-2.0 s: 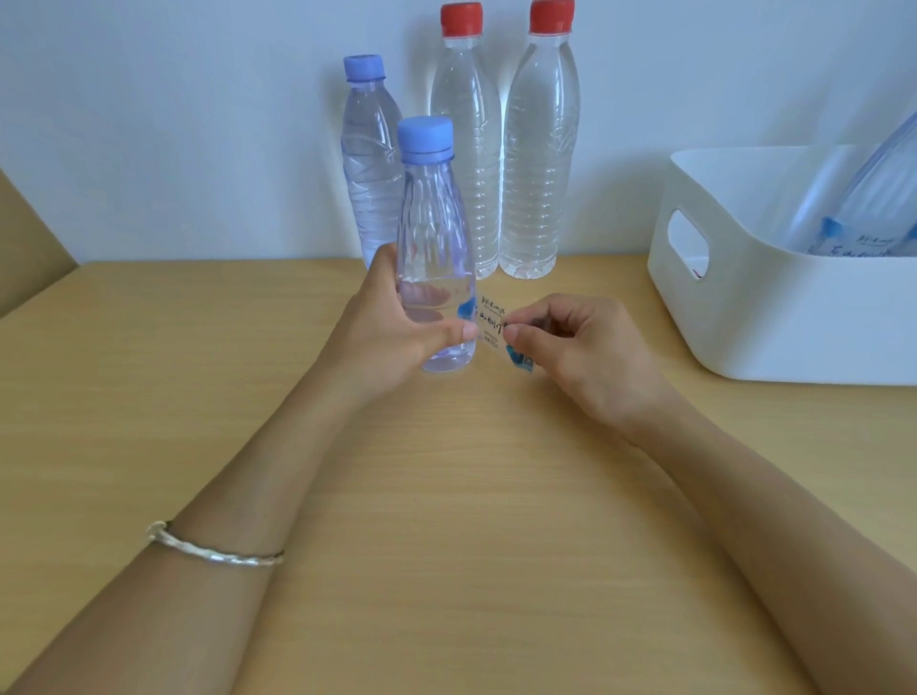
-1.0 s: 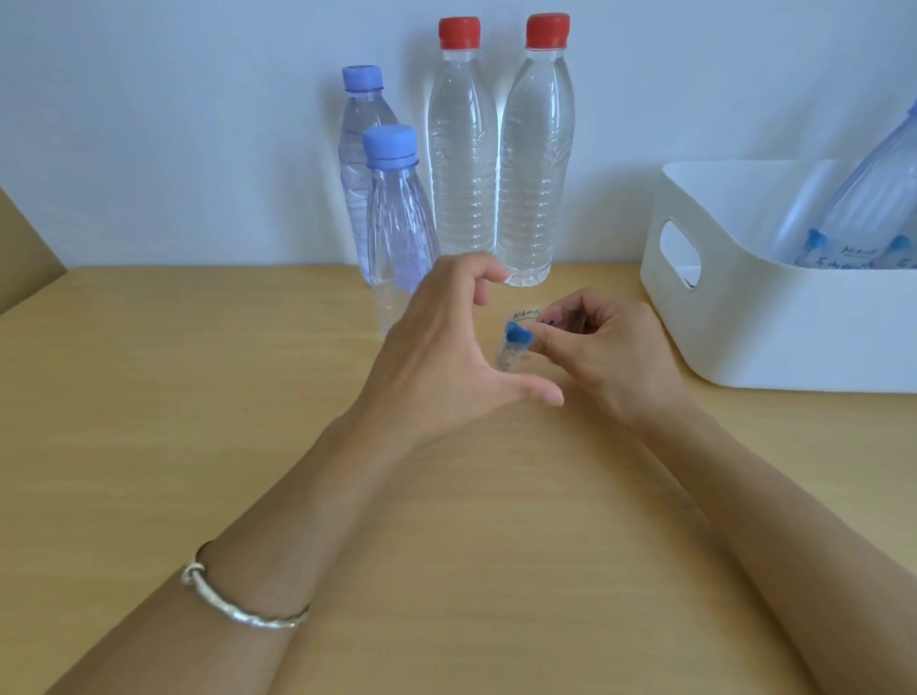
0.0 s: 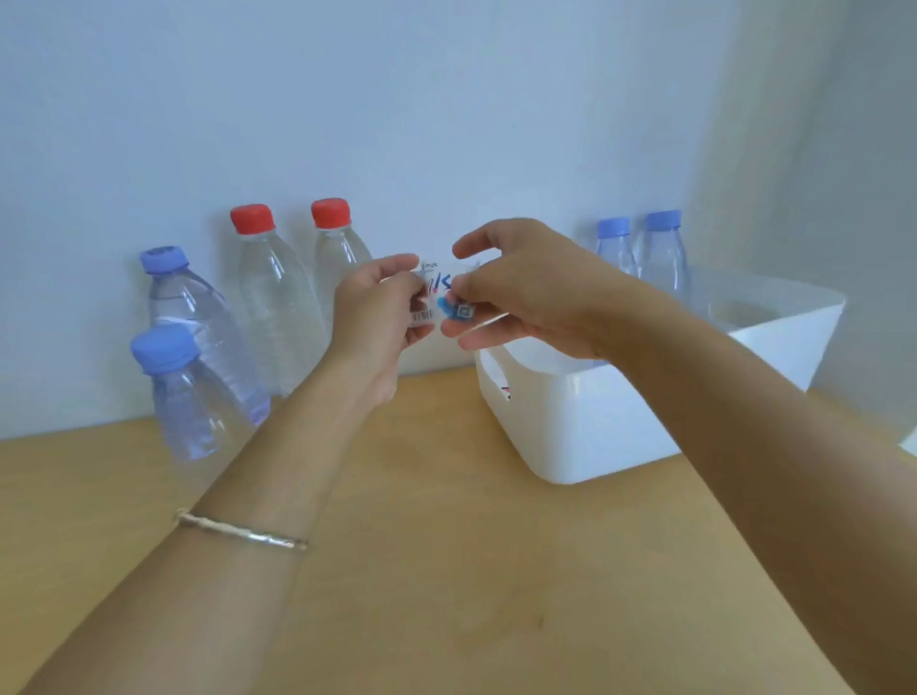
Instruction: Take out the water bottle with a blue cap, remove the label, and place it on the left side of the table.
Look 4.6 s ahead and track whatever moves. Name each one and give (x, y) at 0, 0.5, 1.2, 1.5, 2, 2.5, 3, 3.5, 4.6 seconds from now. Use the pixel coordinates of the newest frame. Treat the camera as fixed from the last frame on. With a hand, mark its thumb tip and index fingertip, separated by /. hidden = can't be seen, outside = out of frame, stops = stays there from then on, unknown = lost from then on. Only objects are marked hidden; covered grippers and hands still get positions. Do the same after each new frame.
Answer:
small blue-capped water bottle: (205, 423) (205, 423) (205, 423) (205, 423) (205, 423) (162, 433) (86, 386) (102, 366) (145, 361)
clear and blue plastic label: (441, 294) (494, 315) (484, 329) (486, 324) (470, 330) stops
left hand: (414, 281)/(422, 262) (464, 321)/(456, 301) (483, 328)/(469, 335) (460, 337)/(451, 334) (304, 383)/(321, 342) (213, 503)/(199, 452) (111, 448)/(108, 418) (117, 417)/(122, 426) (200, 470)/(138, 446)
right hand: (458, 290)/(449, 258) (528, 304)/(515, 293) (489, 341)/(504, 325) (503, 327)/(509, 310) (333, 354)/(310, 351) (176, 486)/(200, 412) (93, 434)/(127, 374) (114, 416)/(153, 360) (228, 481)/(219, 475)

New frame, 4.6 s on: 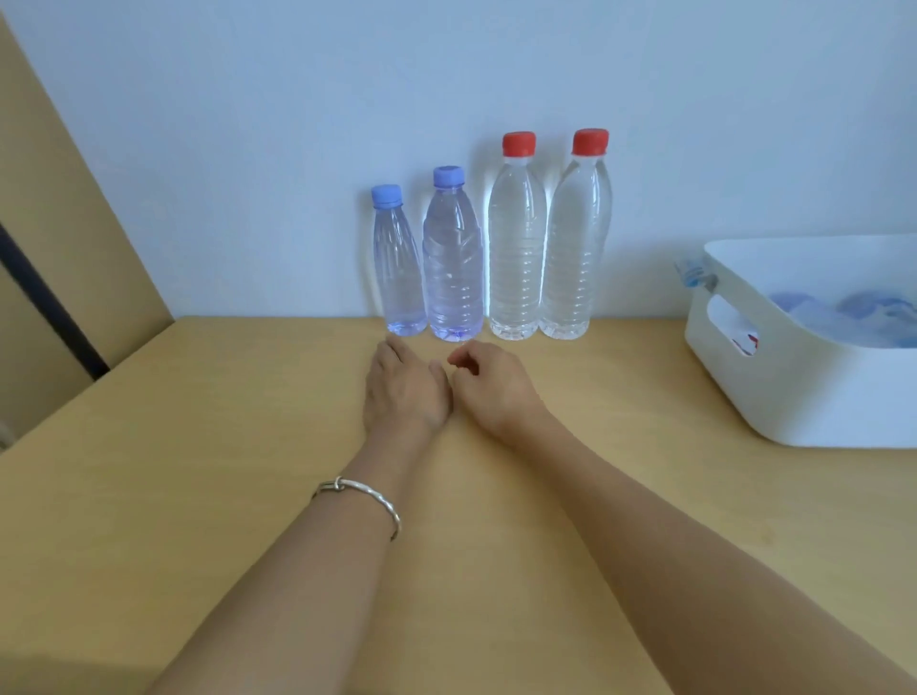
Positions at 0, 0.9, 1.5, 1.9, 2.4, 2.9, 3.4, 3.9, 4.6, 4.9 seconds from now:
small blue-capped water bottle: (831, 321) (831, 321) (876, 351) (908, 332) outside (589, 295) (559, 319) (581, 323) (569, 328) (559, 318)
clear and blue plastic label: hidden hidden hidden hidden hidden (584, 326) (558, 369) (576, 370) (565, 371) (562, 370)
left hand: (431, 358)/(384, 331) (685, 378)/(660, 335) (880, 279)/(831, 252) (829, 295)/(825, 248) (857, 233)/(845, 134) (652, 330)/(592, 296) (607, 388)/(553, 328) (575, 402)/(563, 317) (591, 390)/(540, 334) (556, 375)/(545, 312)
right hand: (463, 367)/(450, 363) (862, 249)/(830, 262) (821, 348)/(878, 358) (867, 337)/(864, 316) outside/(905, 138) (611, 296)/(593, 289) (582, 346)/(561, 331) (617, 332)/(562, 352) (605, 338)/(557, 357) (595, 352)/(567, 358)

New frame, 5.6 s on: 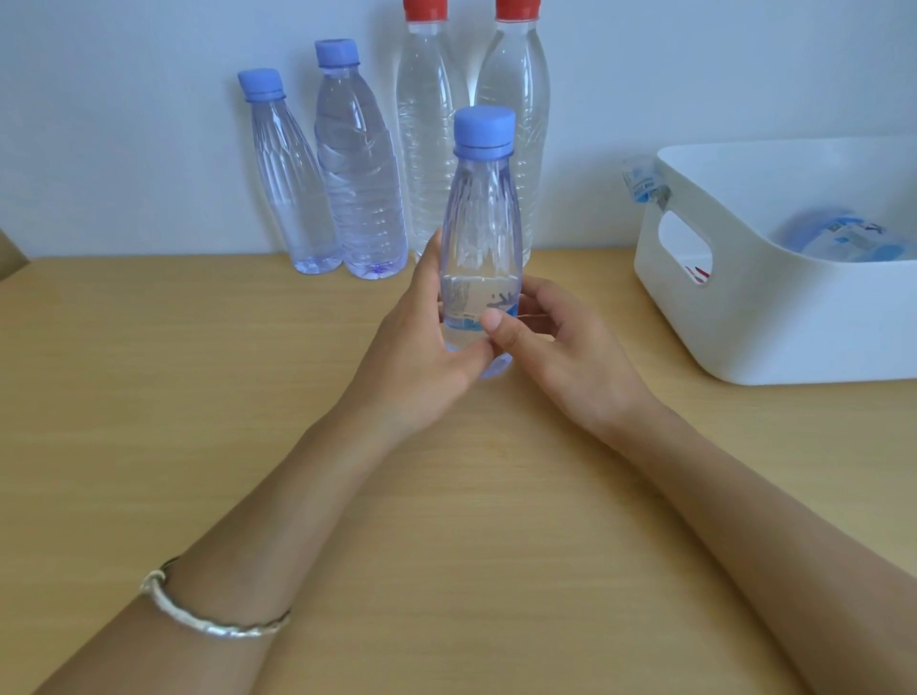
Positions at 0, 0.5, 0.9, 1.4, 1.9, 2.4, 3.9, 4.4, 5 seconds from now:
small blue-capped water bottle: (480, 246) (474, 242) (475, 241) (469, 241) (469, 239) (458, 241) (447, 245) (449, 248) (440, 249)
clear and blue plastic label: (480, 307) (476, 305) (476, 305) (477, 308) (480, 307) (499, 320) (499, 344) (512, 334) (511, 336)
left hand: (498, 337)/(464, 229) (499, 333)/(471, 239) (509, 328)/(474, 248) (484, 330)/(436, 224) (512, 328)/(440, 210) (460, 332)/(439, 230) (508, 336)/(429, 220) (486, 339)/(438, 240) (506, 329)/(427, 239)
right hand: (481, 311)/(477, 278) (493, 308)/(501, 304) (498, 313)/(503, 325) (515, 322)/(521, 335) (476, 320)/(490, 326) (503, 315)/(527, 338) (475, 337)/(479, 337) (487, 342)/(515, 355) (488, 344)/(480, 348)

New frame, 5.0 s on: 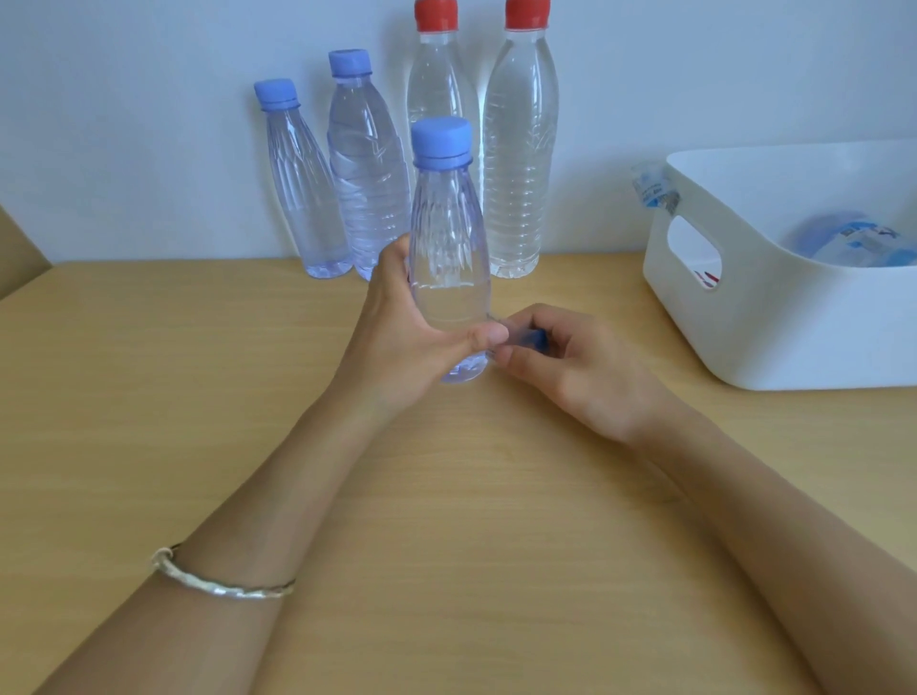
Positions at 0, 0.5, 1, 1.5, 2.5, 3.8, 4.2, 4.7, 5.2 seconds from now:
small blue-capped water bottle: (449, 254) (440, 249) (446, 251) (439, 253) (455, 258) (491, 263) (491, 263) (494, 263) (484, 256)
clear and blue plastic label: (519, 340) (512, 336) (521, 340) (526, 346) (555, 310) (690, 169) (696, 175) (703, 183) (711, 192)
left hand: (513, 333)/(436, 244) (472, 328)/(422, 231) (490, 334)/(431, 229) (467, 338)/(446, 246) (484, 334)/(463, 248) (528, 327)/(472, 225) (526, 329)/(476, 227) (528, 330)/(472, 222) (508, 337)/(485, 258)
right hand: (496, 348)/(487, 351) (507, 343)/(480, 337) (479, 356)/(487, 355) (509, 349)/(537, 345) (542, 318)/(526, 309) (705, 188)/(695, 164) (639, 205)/(691, 248) (648, 197)/(648, 201) (529, 259)/(477, 302)

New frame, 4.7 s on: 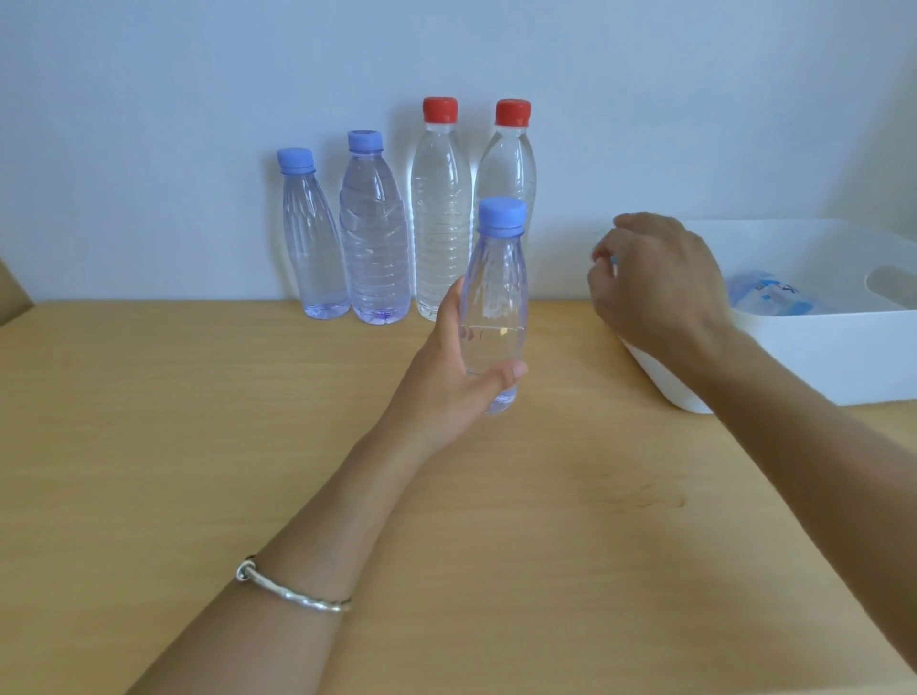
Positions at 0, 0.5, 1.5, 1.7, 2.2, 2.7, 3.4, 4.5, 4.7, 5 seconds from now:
small blue-capped water bottle: (494, 308) (485, 303) (272, 270) (248, 261) (251, 238) stops
left hand: (520, 364)/(470, 274) (502, 371)/(482, 304) (303, 318)/(270, 280) (282, 304)/(244, 269) (278, 283)/(250, 254) (288, 280)/(249, 254) (344, 291)/(340, 250) (862, 248)/(837, 195) (846, 265)/(813, 222) (838, 298)/(781, 256)
right hand: (611, 258)/(611, 261) (521, 305)/(474, 341) (415, 377)/(411, 371) (374, 366)/(367, 355) (317, 316)/(313, 311) (324, 317)/(319, 309) (368, 288)/(366, 277) (868, 263)/(837, 253) (862, 296)/(843, 275) (819, 327)/(837, 305)

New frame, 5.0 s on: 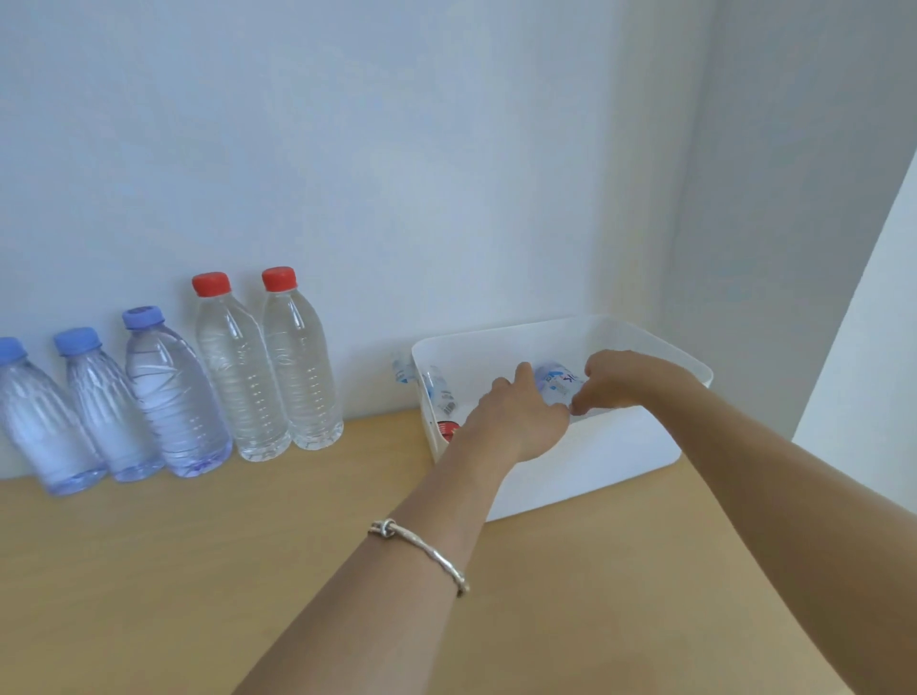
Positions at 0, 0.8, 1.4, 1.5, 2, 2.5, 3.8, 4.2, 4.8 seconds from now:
small blue-capped water bottle: (567, 387) (578, 393) (529, 313) (523, 314) (431, 330) (328, 443) (311, 435) (293, 429) (294, 419)
left hand: (558, 400)/(527, 364) (561, 407)/(532, 342) (512, 362)/(477, 296) (497, 362)/(459, 293) (428, 362)/(388, 292) (325, 468)/(277, 443) (296, 516)/(273, 462) (253, 515)/(205, 468) (279, 510)/(232, 436)
right hand: (574, 417)/(591, 392) (577, 421)/(591, 392) (513, 299)/(544, 278) (510, 297)/(539, 271) (374, 331)/(393, 275) (249, 414)/(286, 396) (249, 474)/(247, 448) (248, 508)/(281, 449) (257, 505)/(269, 463)

